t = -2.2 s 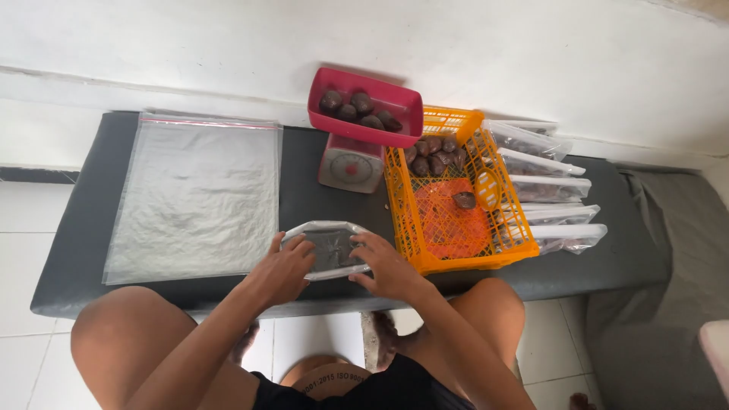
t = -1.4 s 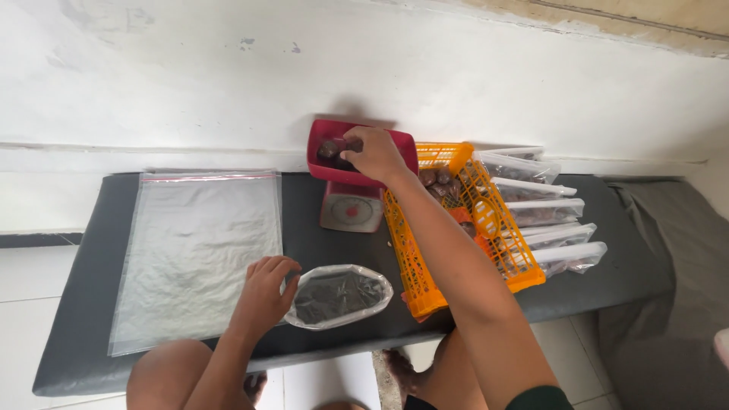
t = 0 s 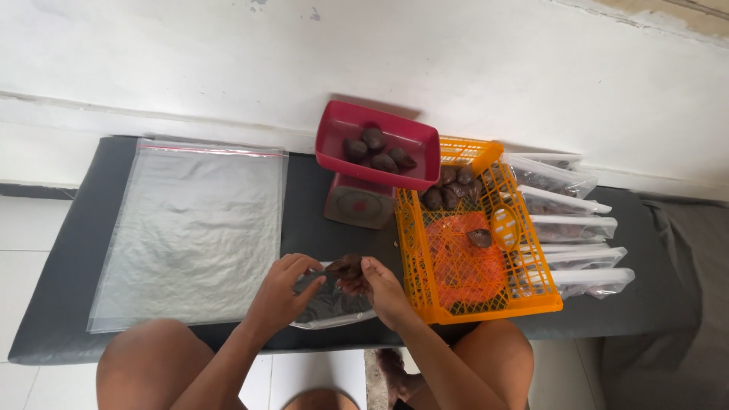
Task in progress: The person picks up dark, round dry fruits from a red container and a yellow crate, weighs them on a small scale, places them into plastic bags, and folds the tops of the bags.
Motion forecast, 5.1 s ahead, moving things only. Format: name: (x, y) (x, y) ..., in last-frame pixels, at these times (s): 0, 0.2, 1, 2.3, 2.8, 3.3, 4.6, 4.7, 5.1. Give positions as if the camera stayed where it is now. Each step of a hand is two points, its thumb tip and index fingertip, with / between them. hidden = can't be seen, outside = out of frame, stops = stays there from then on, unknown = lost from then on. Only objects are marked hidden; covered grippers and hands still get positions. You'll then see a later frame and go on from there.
dark brown fruit: (346, 268) (344, 273) (312, 284) (306, 287) stops
dark brown fruit: (401, 157) (401, 157) (401, 157) (397, 154) (419, 131) (391, 216) (336, 278) stops
left hand: (324, 278)/(323, 271) (325, 280)/(323, 272) (296, 277)/(300, 274) (303, 261)/(295, 267) (301, 260)/(296, 264) (304, 264)/(297, 267) (316, 291)/(316, 265) (316, 286)/(317, 265) (353, 205)/(335, 220)
right hand: (364, 260)/(348, 267) (360, 265)/(345, 274) (335, 296)/(327, 281) (402, 159)/(384, 145) (413, 139)/(416, 115) (400, 201)/(388, 204) (356, 277)/(352, 276) (365, 276)/(360, 275) (380, 274)/(373, 274)

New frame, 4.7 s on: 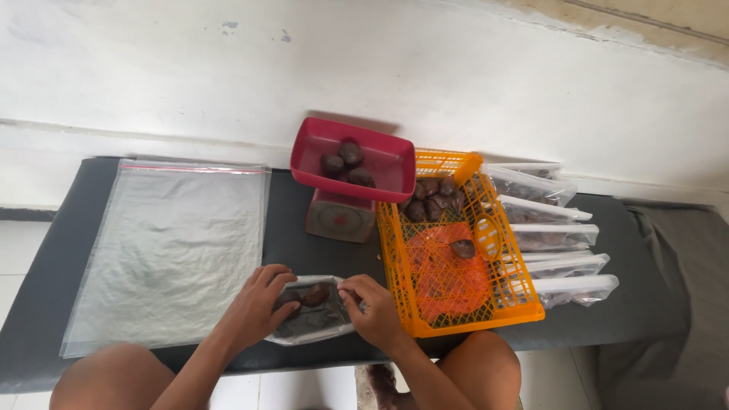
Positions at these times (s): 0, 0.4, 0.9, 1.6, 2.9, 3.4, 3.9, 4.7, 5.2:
dark brown fruit: (333, 164) (333, 164) (332, 181) (331, 212) (347, 295) (339, 297) stops
left hand: (296, 304)/(297, 282) (324, 221)/(307, 237) (335, 164)/(331, 161) (322, 221)/(329, 205) (282, 296)/(293, 288) (283, 296)/(293, 292) (282, 293)/(291, 288) (243, 271)/(253, 266) (254, 274)/(263, 270)
right hand: (343, 292)/(339, 290) (359, 289)/(352, 289) (352, 298)/(347, 289) (355, 294)/(353, 289) (344, 307)/(351, 288) (346, 304)/(344, 291) (369, 241)/(367, 238) (354, 161)/(350, 140) (342, 182)/(359, 156)

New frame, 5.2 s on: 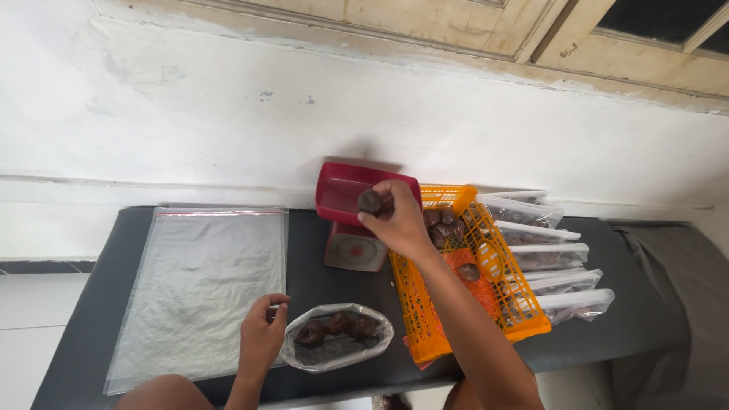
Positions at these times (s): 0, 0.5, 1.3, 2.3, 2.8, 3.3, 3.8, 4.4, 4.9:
dark brown fruit: (370, 202) (364, 277) (346, 341) (352, 342) stops
dark brown fruit: (374, 212) (374, 212) (374, 212) (374, 212) (371, 216) (367, 220) (347, 333) (329, 344) (326, 350)
left hand: (283, 305)/(290, 301) (289, 313)/(296, 310) (336, 380)/(336, 363) (306, 358)/(311, 364) (315, 353)/(309, 363) (301, 350)/(321, 335) (340, 353)/(338, 323) (329, 352)/(326, 340) (290, 340)/(278, 329)
right hand: (362, 215)/(375, 193) (359, 295)/(367, 266) (359, 349)/(342, 332) (394, 216)/(393, 212) (360, 212)/(366, 199) (376, 211)/(364, 203) (343, 333)/(343, 321) (371, 321)/(370, 312) (378, 323)/(380, 309)

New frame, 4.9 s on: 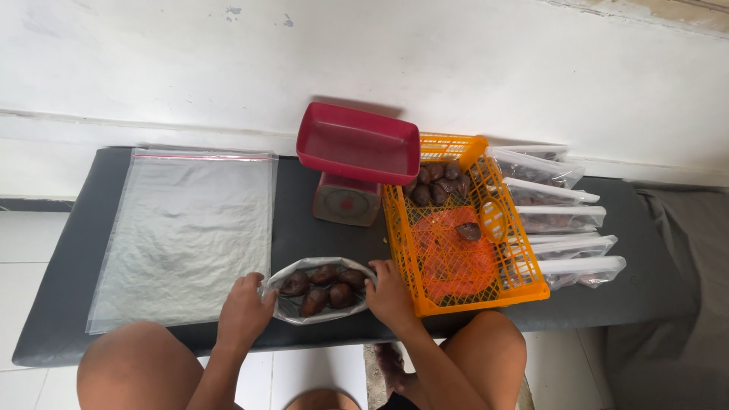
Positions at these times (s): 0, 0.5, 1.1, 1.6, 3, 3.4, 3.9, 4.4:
clear plastic bag with rolled rim: (321, 290) (320, 292) (313, 289) (311, 294) (295, 276) (299, 279) (301, 280) (292, 276)
dark brown fruit: (294, 284) (294, 284) (294, 287) (296, 290) (255, 278) (268, 281) (270, 284) (254, 275)
dark brown fruit: (325, 274) (325, 274) (318, 276) (315, 279) (287, 275) (293, 270) (294, 273) (283, 271)
dark brown fruit: (352, 278) (352, 278) (337, 276) hidden (337, 269) (331, 266) stops
dark brown fruit: (341, 295) (341, 295) (335, 297) (332, 304) (318, 273) (313, 278) (316, 279) (310, 271)
dark brown fruit: (313, 302) (313, 302) (311, 301) (310, 304) hidden (288, 293) (291, 292) hidden
left hand: (275, 291)/(263, 279) (266, 293)/(266, 291) (269, 274)/(277, 286) (266, 284)/(271, 285) (221, 284)/(225, 277) (239, 278)/(242, 275) (251, 281)/(248, 278) (213, 281)/(220, 279)
right hand: (366, 279)/(370, 264) (367, 284)/(370, 282) (359, 271)/(353, 271) (342, 295)/(345, 287) (370, 262)/(368, 253) (364, 262)/(357, 262) (347, 266)/(355, 266) (368, 259)/(364, 256)

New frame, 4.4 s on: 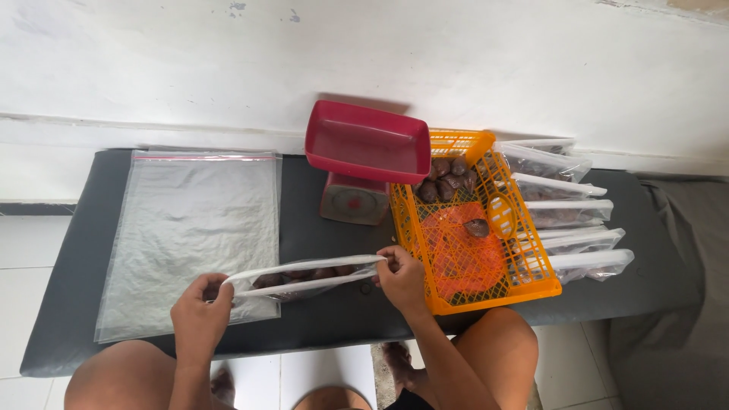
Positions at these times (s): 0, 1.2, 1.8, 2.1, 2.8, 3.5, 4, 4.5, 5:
clear plastic bag with rolled rim: (304, 280) (310, 278) (305, 276) (307, 276) (315, 284) (319, 284) (322, 276) (323, 288) (318, 288)
dark brown fruit: (268, 281) hidden (265, 283) (267, 284) hidden hidden hidden (284, 294) hidden
dark brown fruit: (295, 274) hidden (291, 274) (290, 275) (293, 274) hidden hidden (313, 278) hidden
dark brown fruit: (343, 270) hidden (341, 271) (341, 271) (341, 271) hidden hidden (360, 275) hidden
dark brown fruit: (322, 274) hidden (318, 274) (318, 277) (318, 276) hidden hidden (340, 281) hidden
dark brown fruit: hidden hidden hidden hidden (290, 292) hidden hidden (310, 297) hidden
left hand: (225, 287)/(231, 285) (228, 289)/(235, 285) (221, 286)/(223, 276) (227, 284)/(234, 282) (265, 294)/(268, 288) (230, 285)/(235, 269) (232, 280)/(240, 283) (256, 295)/(255, 281) (222, 292)/(225, 277)
right hand: (380, 260)/(376, 258) (392, 258)/(391, 267) (381, 266)/(378, 259) (381, 263)/(374, 266) (364, 273)/(366, 265) (411, 255)/(402, 247) (413, 255)/(407, 251) (390, 277)/(399, 269) (415, 265)/(410, 257)

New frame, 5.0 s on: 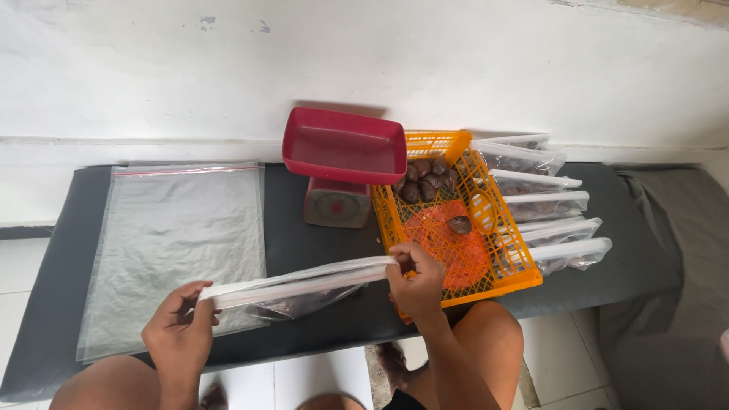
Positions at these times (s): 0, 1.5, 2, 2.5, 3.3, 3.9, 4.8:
clear plastic bag with rolled rim: (301, 290) (305, 277) (319, 270) (325, 270) (329, 257) (320, 271) (326, 280)
left hand: (204, 301)/(207, 286) (197, 267)/(194, 251) (229, 280)/(230, 282) (265, 279)/(266, 272) (255, 264)/(254, 257) (223, 260)/(227, 250) (215, 275)/(221, 276)
right hand: (395, 262)/(390, 255) (419, 239)/(413, 231) (416, 256)/(399, 264) (387, 246)/(393, 248) (412, 245)/(409, 240) (425, 242)/(417, 233) (439, 237)/(440, 239)

